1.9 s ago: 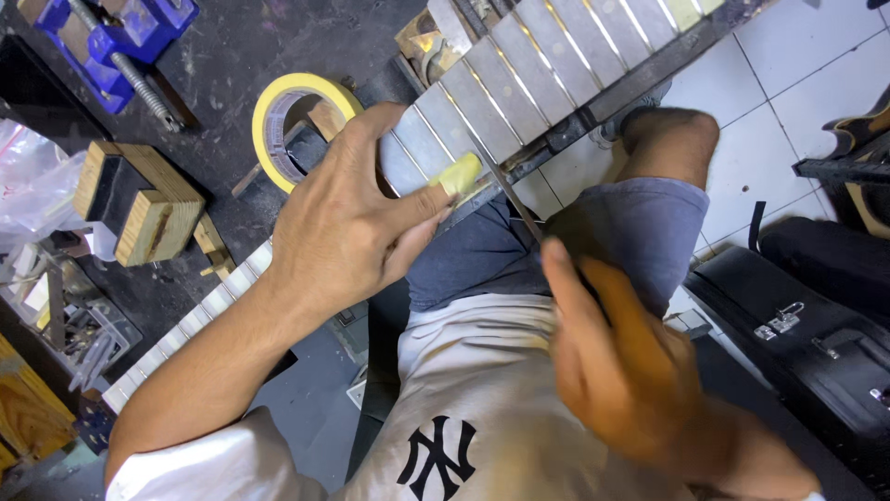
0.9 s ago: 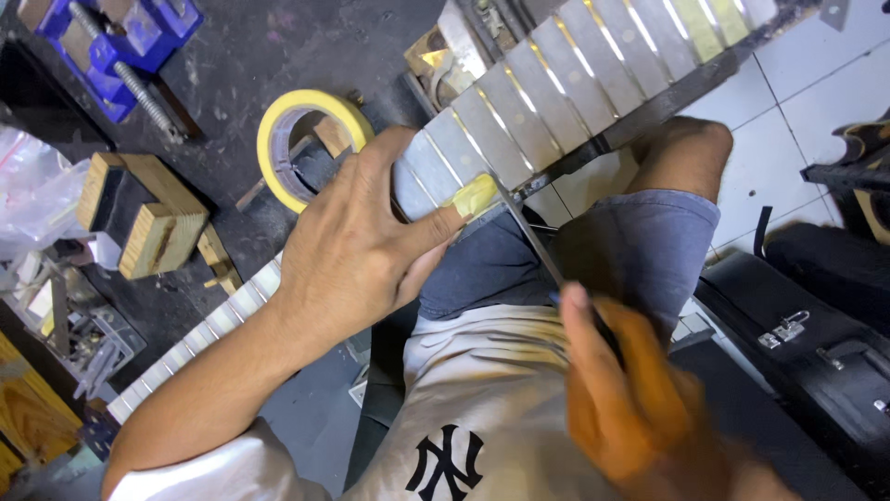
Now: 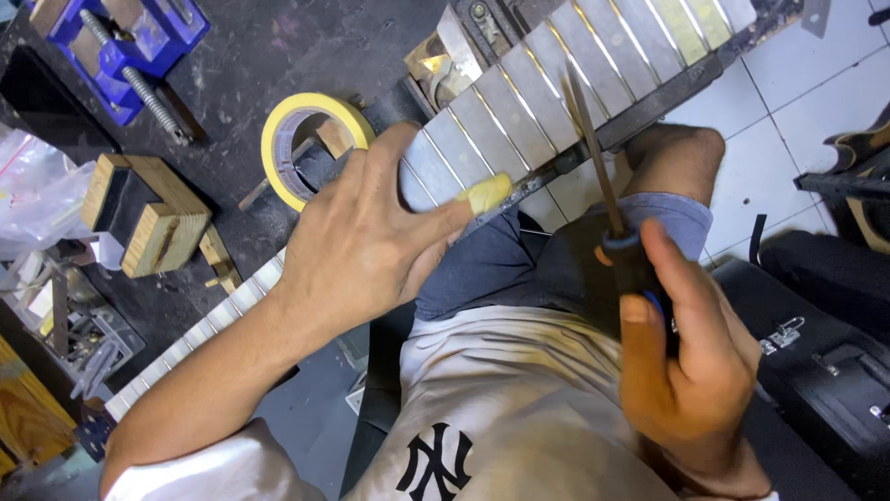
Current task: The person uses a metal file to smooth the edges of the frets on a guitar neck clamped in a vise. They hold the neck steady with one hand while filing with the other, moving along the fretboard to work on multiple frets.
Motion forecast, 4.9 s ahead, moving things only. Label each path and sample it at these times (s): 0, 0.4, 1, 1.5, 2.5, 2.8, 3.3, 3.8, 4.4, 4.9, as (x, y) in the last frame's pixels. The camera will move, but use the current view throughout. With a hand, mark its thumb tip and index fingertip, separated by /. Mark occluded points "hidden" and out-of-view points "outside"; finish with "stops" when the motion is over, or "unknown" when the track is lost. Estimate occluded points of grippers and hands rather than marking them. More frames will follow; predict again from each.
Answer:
metal file with black and blue handle: (616, 223) (576, 248) (541, 263) (517, 215) (556, 271) (509, 197) (515, 211) (522, 191) (505, 179) (517, 199)
left hand: (451, 221)/(482, 189) (462, 226)/(448, 148) (447, 222)/(457, 205) (437, 221)/(463, 194) (438, 219)/(473, 194) (445, 223)/(454, 195) (440, 227)/(454, 185) (445, 219)/(449, 204) (444, 228)/(452, 184) (449, 225)/(453, 212)
right hand: (633, 296)/(646, 231) (619, 316)/(617, 242) (571, 329)/(566, 280) (548, 294)/(535, 239) (590, 334)/(585, 282) (548, 273)/(529, 213) (557, 280)/(539, 219) (559, 263)/(552, 194) (545, 252)/(531, 174) (571, 283)/(543, 216)

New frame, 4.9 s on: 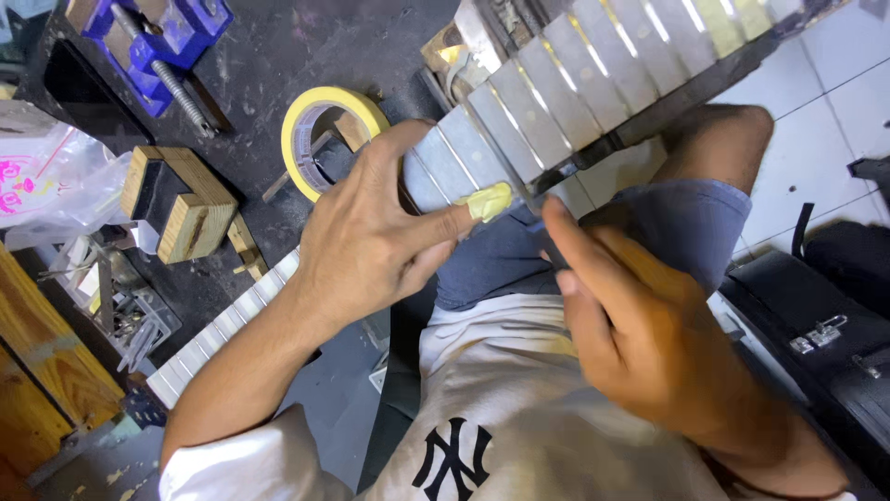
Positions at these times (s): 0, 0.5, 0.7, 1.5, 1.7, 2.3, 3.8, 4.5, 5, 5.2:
metal file with black and blue handle: (530, 200) (561, 257) (568, 277) (564, 272) (537, 231) (546, 248) (515, 202) (567, 275) (575, 289) (514, 198)
left hand: (462, 224)/(467, 210) (463, 221)/(475, 199) (458, 219)/(474, 195) (456, 216)/(467, 206) (458, 217)/(479, 187) (461, 212)/(458, 195) (456, 223)/(473, 165) (454, 210)/(478, 179) stops
right hand: (583, 288)/(556, 219) (602, 329)/(593, 270) (601, 329)/(583, 283) (593, 334)/(582, 291) (568, 297)/(554, 248) (579, 317)/(555, 260) (542, 287)/(520, 229) (587, 338)/(552, 284) (594, 351)/(579, 302) (554, 283)/(529, 229)

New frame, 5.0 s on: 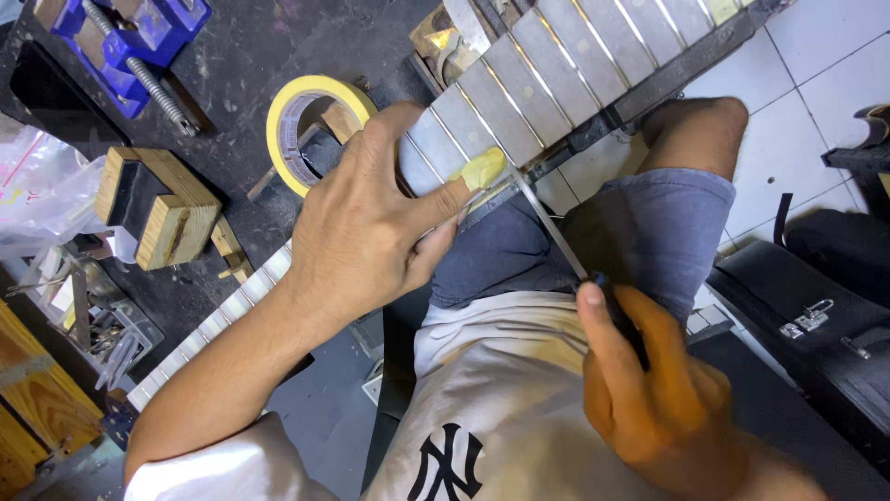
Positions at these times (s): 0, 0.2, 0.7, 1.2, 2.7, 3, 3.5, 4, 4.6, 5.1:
metal file with black and blue handle: (581, 273) (514, 180) (559, 186) (632, 207) (549, 204) (559, 208) (543, 169) (547, 202) (589, 259) (580, 217)
left hand: (454, 203)/(472, 168) (454, 207)/(476, 168) (462, 206)/(463, 163) (511, 245)/(495, 212) (479, 198)/(464, 133) (474, 196)/(487, 183) (476, 196)/(499, 165) (485, 196)/(435, 105) (479, 195)/(455, 115) (467, 181)/(454, 140)
right hand: (605, 335)/(586, 285) (560, 267)/(531, 211) (586, 252)/(577, 191) (664, 278)/(678, 211) (597, 271)/(578, 212) (620, 268)/(590, 213) (599, 239)/(571, 176) (596, 277)/(571, 222) (623, 313)/(610, 260) (625, 277)/(614, 221)

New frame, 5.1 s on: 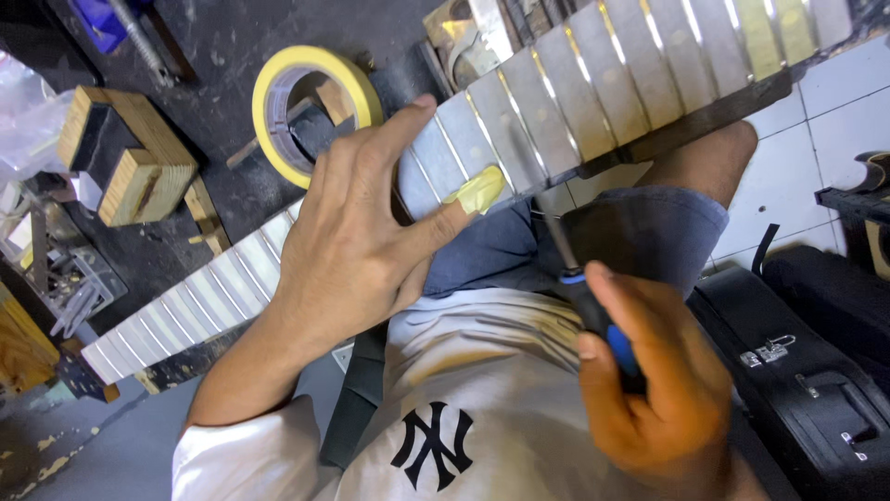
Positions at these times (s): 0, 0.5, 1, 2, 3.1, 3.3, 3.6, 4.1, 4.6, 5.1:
metal file with black and blue handle: (567, 259) (521, 203) (519, 194) (537, 207) (549, 288) (547, 282) (554, 281) (515, 210) (533, 244) (525, 234)
left hand: (457, 205)/(449, 162) (436, 198)/(483, 158) (434, 193)/(482, 156) (434, 208)/(471, 152) (472, 220)/(460, 187) (459, 220)/(476, 215) (458, 215)/(467, 211) (459, 219)/(459, 150) (463, 216)/(463, 187) (465, 204)/(465, 167)
right hand: (601, 328)/(601, 270) (554, 289)/(538, 227) (549, 291)/(532, 223) (580, 296)/(575, 209) (576, 362)/(582, 307) (569, 359)/(565, 310) (565, 350)/(560, 310) (542, 317)/(523, 244) (557, 327)/(542, 261) (533, 316)/(528, 238)

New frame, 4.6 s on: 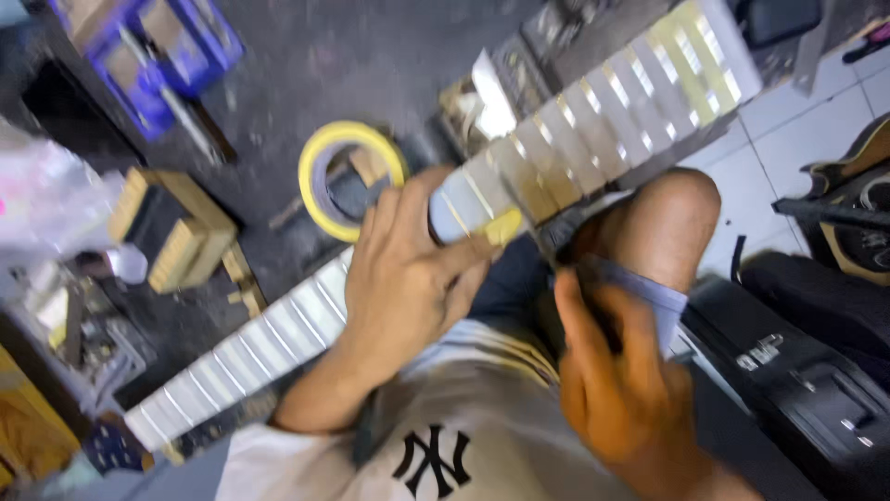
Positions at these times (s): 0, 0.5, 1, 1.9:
metal file with black and blue handle: (551, 260) (545, 252) (537, 218) (571, 254)
left hand: (494, 242)/(492, 218) (496, 232)/(494, 203) (492, 235)/(490, 185) (491, 239)/(504, 167)
right hand: (578, 328)/(562, 273) (559, 319)/(548, 256) (556, 303)/(547, 225) (584, 331)/(572, 252)

